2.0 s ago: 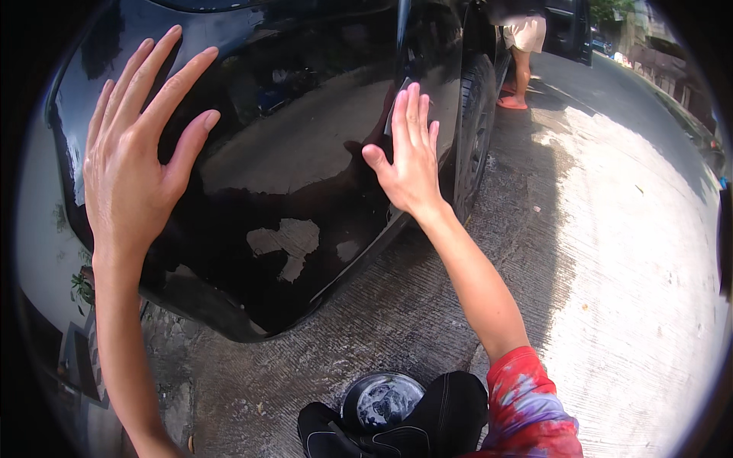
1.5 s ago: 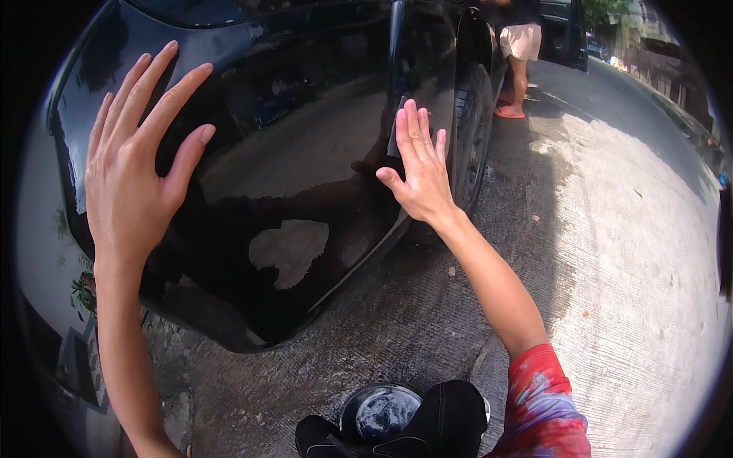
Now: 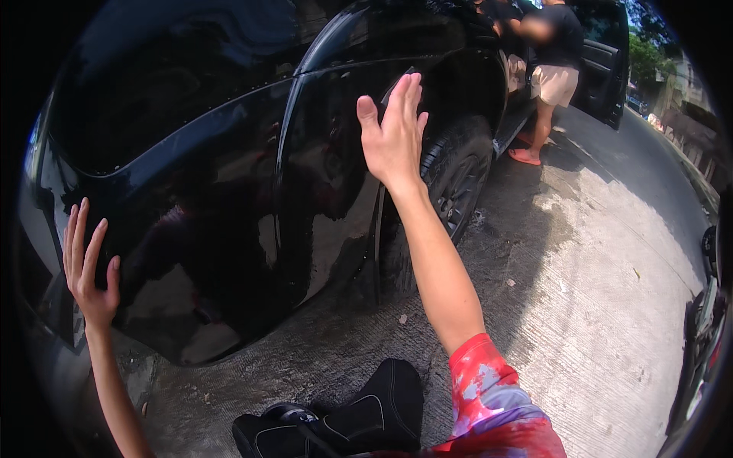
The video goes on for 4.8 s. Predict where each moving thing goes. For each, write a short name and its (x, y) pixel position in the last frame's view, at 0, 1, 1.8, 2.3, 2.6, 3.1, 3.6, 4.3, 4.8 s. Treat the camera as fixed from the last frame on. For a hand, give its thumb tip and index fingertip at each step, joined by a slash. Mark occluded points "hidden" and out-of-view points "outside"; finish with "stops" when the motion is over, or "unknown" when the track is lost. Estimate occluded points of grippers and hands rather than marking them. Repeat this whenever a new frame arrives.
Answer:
dark sanding pad with yellow edge: (401, 92) (311, 201) (346, 158) (369, 131) (264, 175) (126, 271) (141, 196) (143, 276) (153, 344)
left hand: (105, 251)/(100, 217) (110, 257)/(104, 222) (107, 251)/(104, 216) (107, 249)/(102, 216) (109, 245)/(105, 215) (83, 245)/(73, 221) (66, 271)/(53, 248) (66, 275)/(55, 248) (68, 258)/(86, 239)
right hand: (353, 107)/(409, 81) (277, 243)/(309, 169) (277, 142)/(335, 77) (318, 178)/(372, 123) (310, 129)/(371, 78) (131, 307)/(126, 229) (131, 258)/(146, 162) (145, 332)/(146, 267) (156, 371)/(143, 328)

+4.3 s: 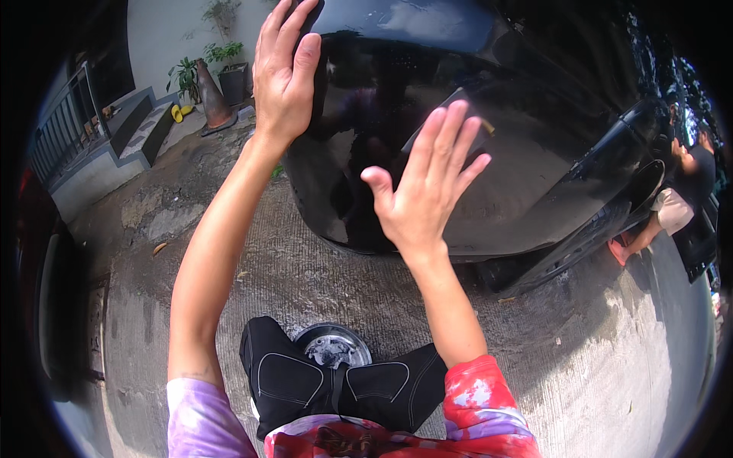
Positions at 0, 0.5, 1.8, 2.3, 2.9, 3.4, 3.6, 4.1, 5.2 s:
dark sanding pad with yellow edge: (448, 129) (338, 196) (326, 51) (353, 95) (435, 154) (579, 88) (360, 27) hidden hidden
left hand: (321, 30)/outside (282, 30)/(308, 37) (275, 80)/(305, 81) (273, 86)/(298, 84) (276, 90)/(296, 87) (272, 92)/(291, 96) (270, 93)/(287, 92) stops
right hand: (376, 179)/(450, 124) (295, 226)/(334, 171) (284, 134)/(304, 71) (299, 161)/(349, 103) (385, 179)/(460, 141) (494, 71)/(564, 75) (299, 61)/outside (267, 78)/(297, 5) (503, 117)/(568, 130)

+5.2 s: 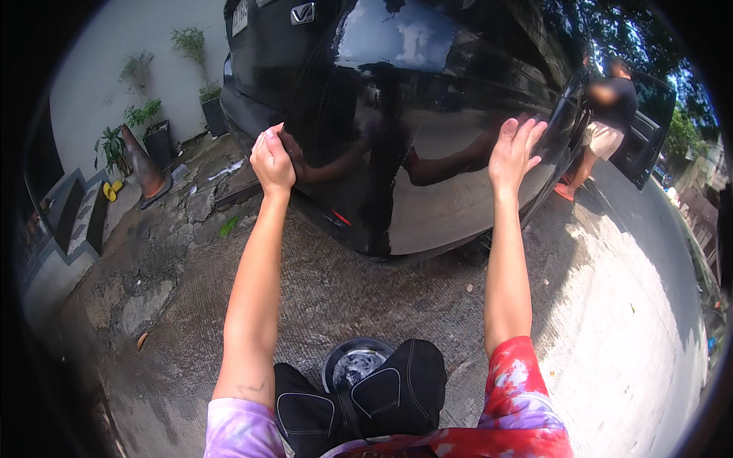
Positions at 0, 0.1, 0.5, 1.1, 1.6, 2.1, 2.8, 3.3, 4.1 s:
dark sanding pad with yellow edge: hidden (483, 142) (510, 116) (475, 219) (488, 129) (317, 173) (377, 50) (305, 170) (433, 130)
left hand: (266, 131)/(278, 126) (263, 131)/(275, 127) (260, 129)/(268, 128) (259, 129)/(263, 130) (262, 128)/(274, 127) (270, 122)/(281, 121) (278, 119)/(289, 122) (275, 122)/(283, 121) (270, 126)/(277, 125)
right hand: (499, 125)/(530, 121) (432, 174)/(484, 145) (459, 129)/(501, 115) (460, 218)/(486, 212) (419, 171)/(478, 129) (318, 232)/(314, 182) (310, 122)/(334, 63) (307, 222)/(303, 170) (375, 186)/(430, 132)

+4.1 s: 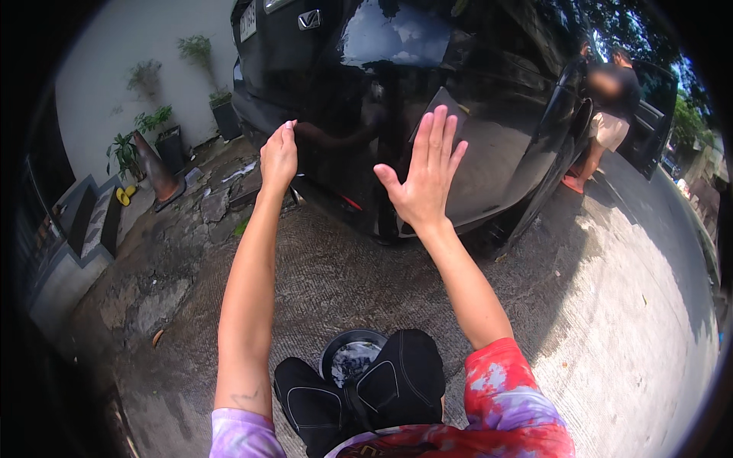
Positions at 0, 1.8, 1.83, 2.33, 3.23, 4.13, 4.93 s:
dark sanding pad with yellow edge: (440, 118) (543, 84) (540, 83) (462, 70) hidden (439, 303) (382, 349)
dark wash cloth: (353, 363) (353, 363) (353, 363) (353, 363) (353, 363) (349, 370) (366, 354)
left hand: (291, 122)/(297, 122) (288, 124)/(289, 129) (292, 124)/(292, 127) (285, 126)/(288, 125) (299, 125)/(302, 126) (365, 390)/(350, 377) (358, 346)/(365, 344)
right hand: (389, 170)/(438, 120) (492, 75)/(522, 70) (513, 77)/(540, 80) (408, 127)/(448, 62) (531, 128)/(549, 129) (441, 300)/(444, 293) (378, 344)/(381, 340)

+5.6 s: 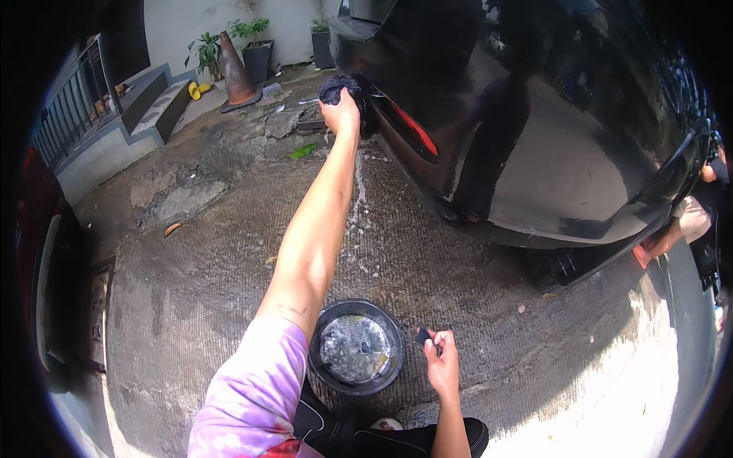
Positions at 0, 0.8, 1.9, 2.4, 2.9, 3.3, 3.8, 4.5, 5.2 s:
dark sanding pad with yellow edge: (427, 339) (406, 327) (422, 322) (422, 314) (398, 316) (418, 310) (384, 330) (356, 334) (367, 353)
dark wash cloth: (338, 90) outside (661, 135) outside (637, 172) (557, 205) (385, 344) (345, 337) (357, 331)
left hand: (349, 87)/(332, 92) outside (656, 164)/(676, 186) unknown
right hand: (426, 341)/(434, 343) (402, 331)/(411, 329) (417, 322)/(425, 320) (416, 319)/(422, 314) (392, 319)/(398, 314) (411, 312)/(417, 308) (386, 330)/(380, 322) (365, 335)/(365, 339) (386, 355)/(383, 350)

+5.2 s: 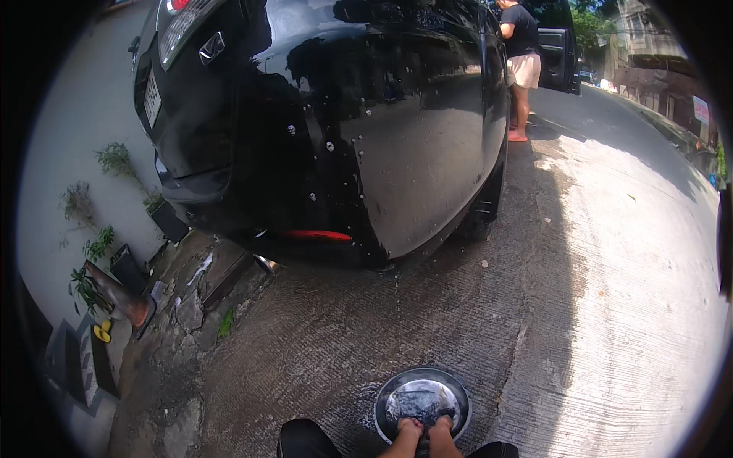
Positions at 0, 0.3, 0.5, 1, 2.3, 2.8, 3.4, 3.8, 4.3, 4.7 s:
dark sanding pad with yellow edge: (435, 412) (437, 414) (428, 411) (438, 412) hidden hidden (306, 225) (329, 212) hidden hidden
round black basin: (421, 408) (421, 408) (421, 408) (421, 408) (378, 412) (323, 406) stops
left hand: (406, 413)/(408, 415) (463, 225)/(463, 214) (426, 83)/(443, 53) (421, 189)/(448, 150) (201, 209)/(207, 195) (195, 210)/(198, 197) (200, 209)/(202, 196) (193, 190)/(201, 187) stops
right hand: (448, 399)/(442, 399) (447, 409)/(441, 409) (433, 405)/(428, 405) (440, 402)/(437, 404) (392, 421)/(396, 418) (377, 424)/(378, 421) (285, 218)/(327, 211) (299, 206)/(364, 200) (249, 218)/(282, 194) (285, 221)/(320, 197)

